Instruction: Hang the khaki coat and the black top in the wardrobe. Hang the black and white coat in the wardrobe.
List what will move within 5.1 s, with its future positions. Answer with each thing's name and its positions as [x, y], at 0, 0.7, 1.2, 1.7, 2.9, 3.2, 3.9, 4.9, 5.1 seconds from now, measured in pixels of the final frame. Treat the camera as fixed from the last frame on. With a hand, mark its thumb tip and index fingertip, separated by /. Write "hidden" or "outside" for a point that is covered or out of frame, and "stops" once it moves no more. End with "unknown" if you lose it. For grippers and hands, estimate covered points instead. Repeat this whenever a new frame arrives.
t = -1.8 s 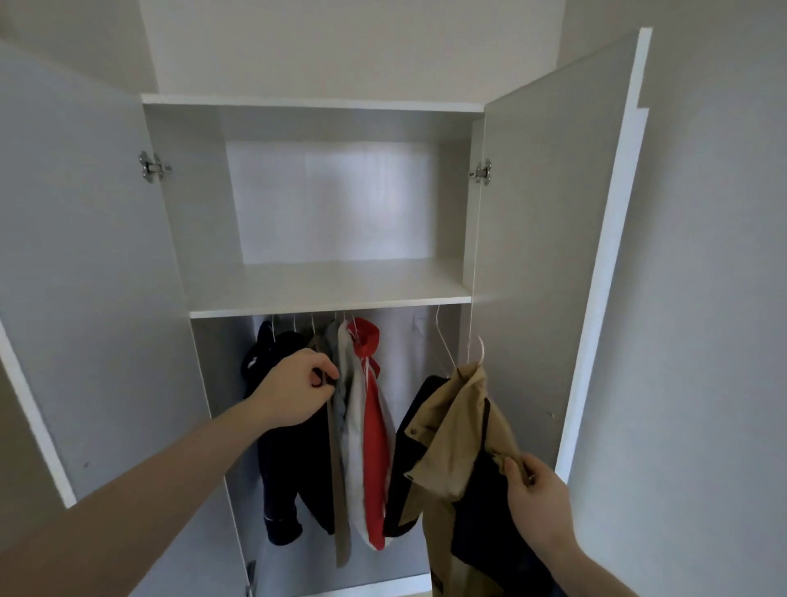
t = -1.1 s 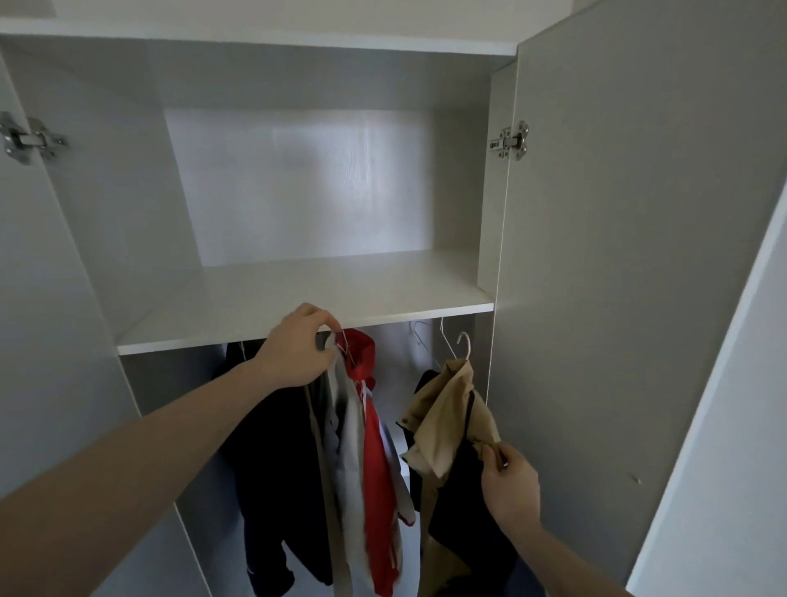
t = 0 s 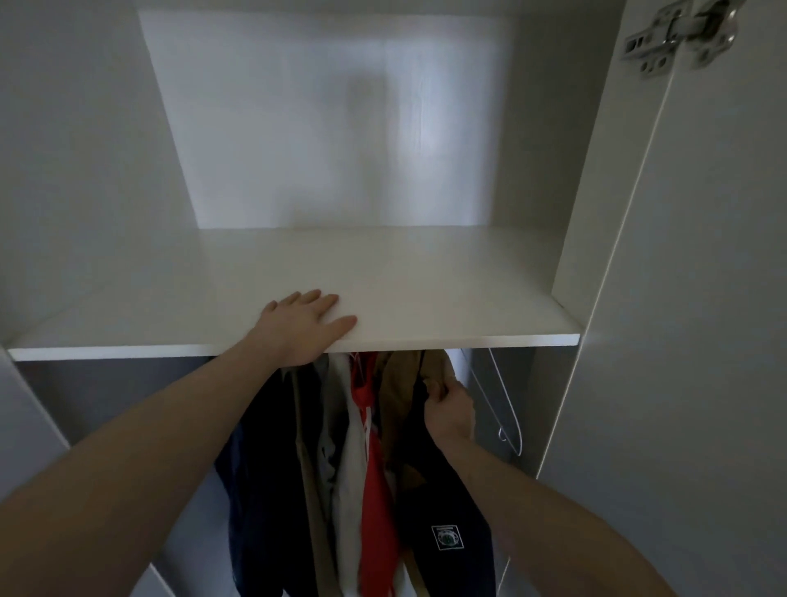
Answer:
khaki coat with black sleeves: [433, 480] [417, 480] [406, 482] [423, 469] [423, 469] [423, 469] [423, 469] hidden hidden
white wire hanger: [502, 404] [502, 404] [502, 404] [502, 404] [464, 385] [460, 398] [451, 542] hidden hidden
left hand: [353, 318]/[335, 291] [351, 316]/[333, 292] [350, 316]/[332, 292] [350, 316]/[333, 292] [350, 316]/[333, 291] [350, 317]/[332, 294] [342, 371]/[349, 370] unknown
right hand: [437, 385]/[431, 393] [408, 400]/[409, 395] [400, 410]/[409, 401] [420, 395]/[445, 384] [471, 387]/[464, 385] [466, 413]/[458, 416] outside unknown

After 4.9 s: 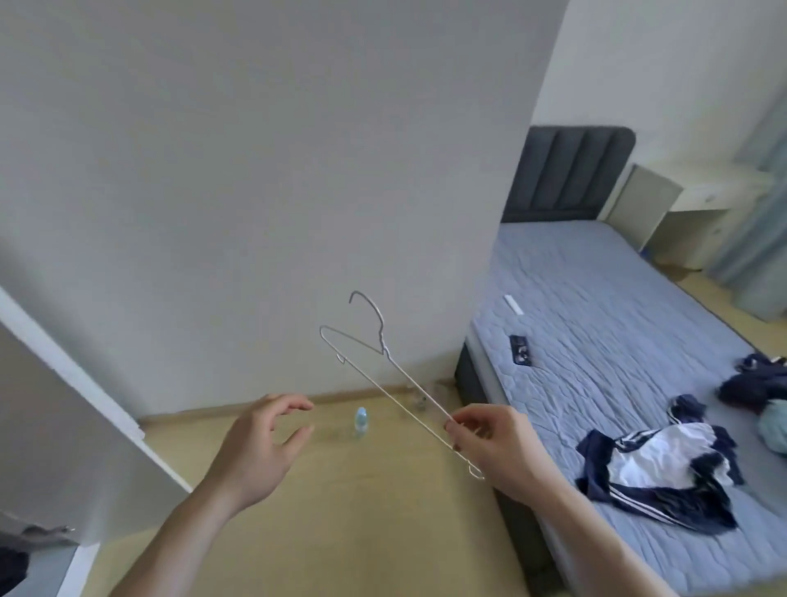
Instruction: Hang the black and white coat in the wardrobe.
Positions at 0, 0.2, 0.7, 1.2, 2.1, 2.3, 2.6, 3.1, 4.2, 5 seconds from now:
white wire hanger: [389, 372] [517, 389] [740, 416] outside [739, 421] [716, 432] [706, 441] [764, 381] [771, 250] outside
black and white zip jacket: [662, 468] [662, 468] [662, 468] [662, 468] [662, 468] [660, 462] [658, 466] [723, 412] [648, 387] [673, 394]
left hand: [309, 432]/[313, 415] [437, 422]/[442, 407] [630, 421]/[637, 411] [694, 405]/[697, 401] [643, 458]/[643, 456] [634, 476]/[627, 474] [630, 476]/[625, 473] [724, 389]/[731, 385] [754, 275]/[749, 272] [760, 347]/[743, 347]
right hand: [450, 424]/[447, 433] [575, 442]/[571, 450] outside outside [754, 449]/[771, 455] [731, 461]/[746, 467] [725, 471]/[742, 475] [786, 427]/outside [777, 321]/outside outside

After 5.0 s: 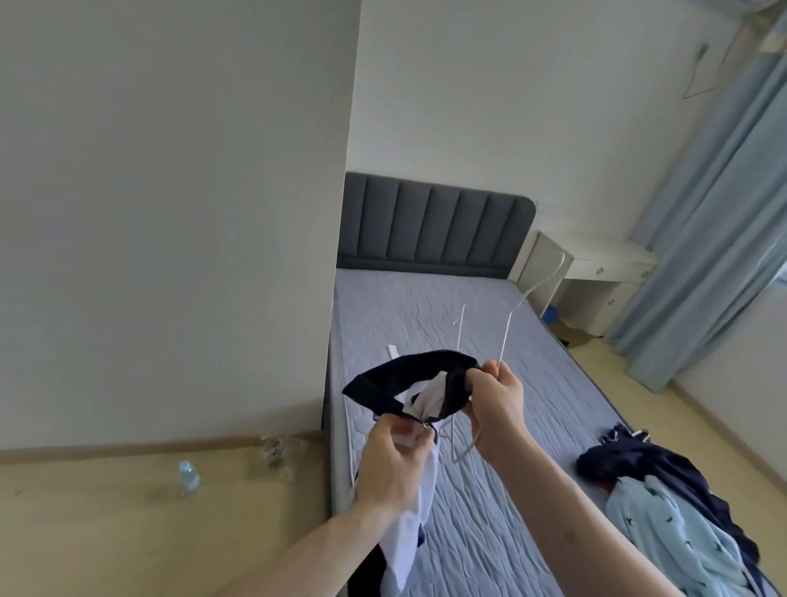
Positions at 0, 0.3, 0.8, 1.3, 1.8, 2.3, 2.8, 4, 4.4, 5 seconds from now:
white wire hanger: [494, 335] [501, 352] [502, 366] [473, 331] [484, 356] [447, 359] [419, 357] [438, 323] [436, 291] [396, 276]
black and white zip jacket: [406, 474] [396, 514] [397, 476] [392, 488] [372, 472] [295, 465] [285, 445] [328, 402] [303, 397] [323, 398]
left hand: [431, 427]/[419, 427] [430, 438]/[422, 442] [421, 499]/[405, 519] [381, 444]/[373, 453] [337, 353]/[348, 367] [299, 335]/[295, 354] [286, 305]/[283, 323] [386, 282]/[365, 294] [375, 244]/[361, 268] [325, 238]/[301, 263]
right hand: [468, 392]/[489, 381] [462, 399]/[484, 391] [462, 408]/[481, 400] [470, 416]/[484, 402] [496, 433]/[505, 419] [497, 383]/[477, 389] [483, 381]/[466, 395] [496, 368]/[471, 381] [450, 400]/[436, 420] [455, 380]/[454, 393]

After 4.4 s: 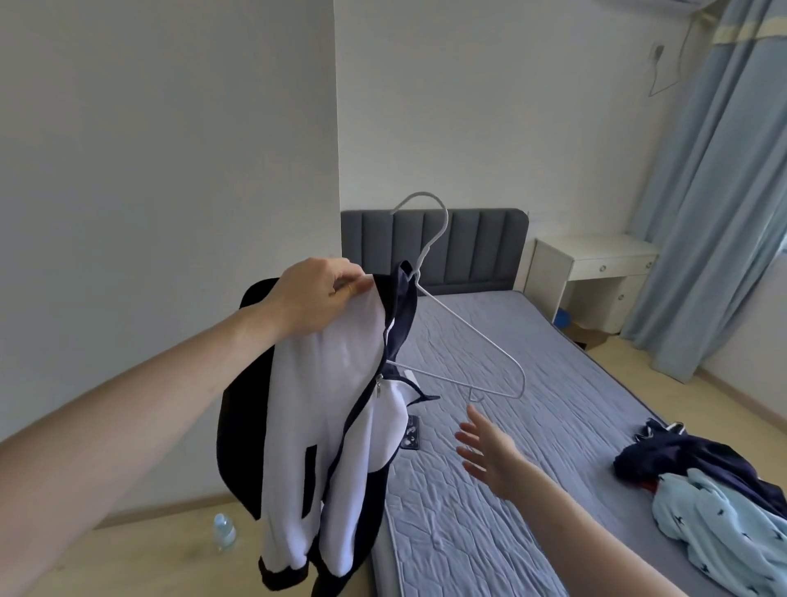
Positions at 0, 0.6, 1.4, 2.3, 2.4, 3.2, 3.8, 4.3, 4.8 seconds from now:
white wire hanger: [430, 308] [395, 300] [399, 311] [396, 295] [402, 301] [434, 297] [590, 400] [602, 421] [464, 460]
black and white zip jacket: [326, 425] [344, 426] [370, 432] [378, 444] [378, 442] [407, 428] [562, 497] [612, 505] [505, 519]
left hand: [371, 275]/[362, 297] [328, 276]/[309, 301] [341, 310]/[309, 329] [356, 328]/[327, 346] [361, 332]/[330, 349] [397, 324]/[364, 346] [560, 426]/[534, 444] [588, 454]/[577, 480] [459, 492]/[455, 499]
right hand: [464, 410]/[454, 432] [466, 390]/[466, 403] [521, 358]/[517, 372] [425, 329]/[405, 328] [425, 342]/[408, 334] [424, 407]/[427, 400] [574, 501]/[575, 508] [622, 507]/[629, 516] [509, 516]/[502, 516]

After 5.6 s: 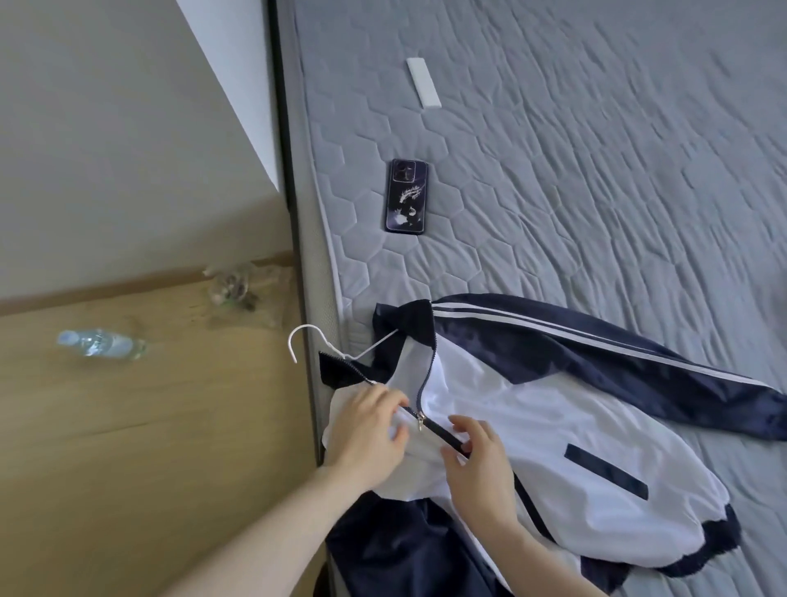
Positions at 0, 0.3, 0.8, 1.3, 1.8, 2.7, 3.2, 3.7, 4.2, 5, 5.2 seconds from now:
white wire hanger: [349, 357] [349, 357] [349, 357] [329, 321] hidden hidden hidden hidden hidden hidden hidden
left hand: [403, 423]/[406, 408] [423, 415]/[414, 413] [359, 371]/[375, 366] [347, 422]/[336, 434] unknown
right hand: [450, 449]/[445, 420] [444, 444]/[448, 433] [458, 455]/[461, 461] [476, 479]/[480, 448] outside unknown

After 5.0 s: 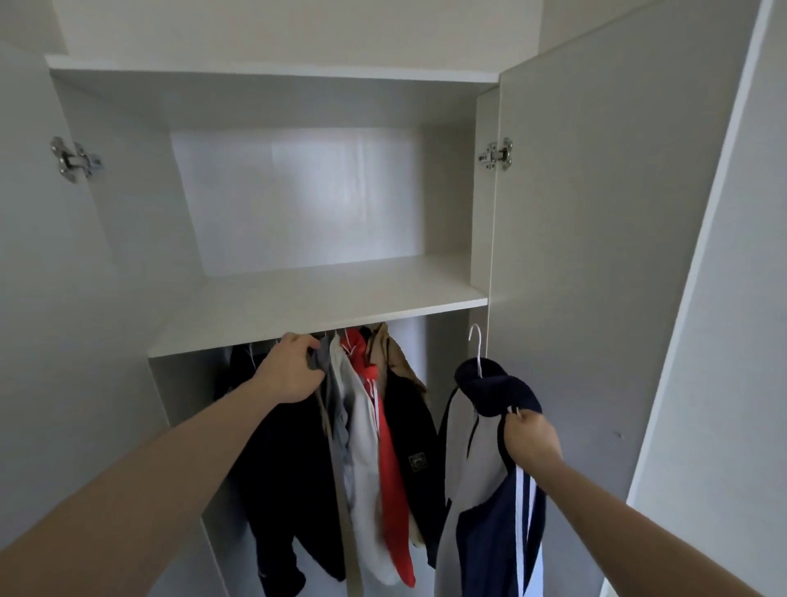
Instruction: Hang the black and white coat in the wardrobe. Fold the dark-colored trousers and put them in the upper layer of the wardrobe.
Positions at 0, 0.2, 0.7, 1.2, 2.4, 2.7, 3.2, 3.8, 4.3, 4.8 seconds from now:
white wire hanger: [478, 363] [471, 352] [453, 321] hidden hidden hidden hidden [402, 327] [402, 327] hidden
black and white zip jacket: [486, 492] [483, 475] [470, 410] [449, 399] [439, 407] [438, 409] [436, 404] [443, 436] stops
left hand: [319, 376]/[316, 350] [320, 352]/[317, 328] [354, 316]/[338, 311] [357, 318]/[349, 305] [365, 305]/[341, 299] [365, 305]/[340, 298] [365, 304]/[340, 298] [363, 329]/[343, 306] [419, 513]/[431, 489] outside
right hand: [516, 422]/[516, 438] [507, 410]/[503, 422] [479, 373]/[478, 379] [451, 356]/[451, 363] [432, 366]/[429, 370] [432, 371]/[433, 374] [435, 374]/[432, 373] [423, 417]/[429, 400] [468, 509]/[479, 480] outside

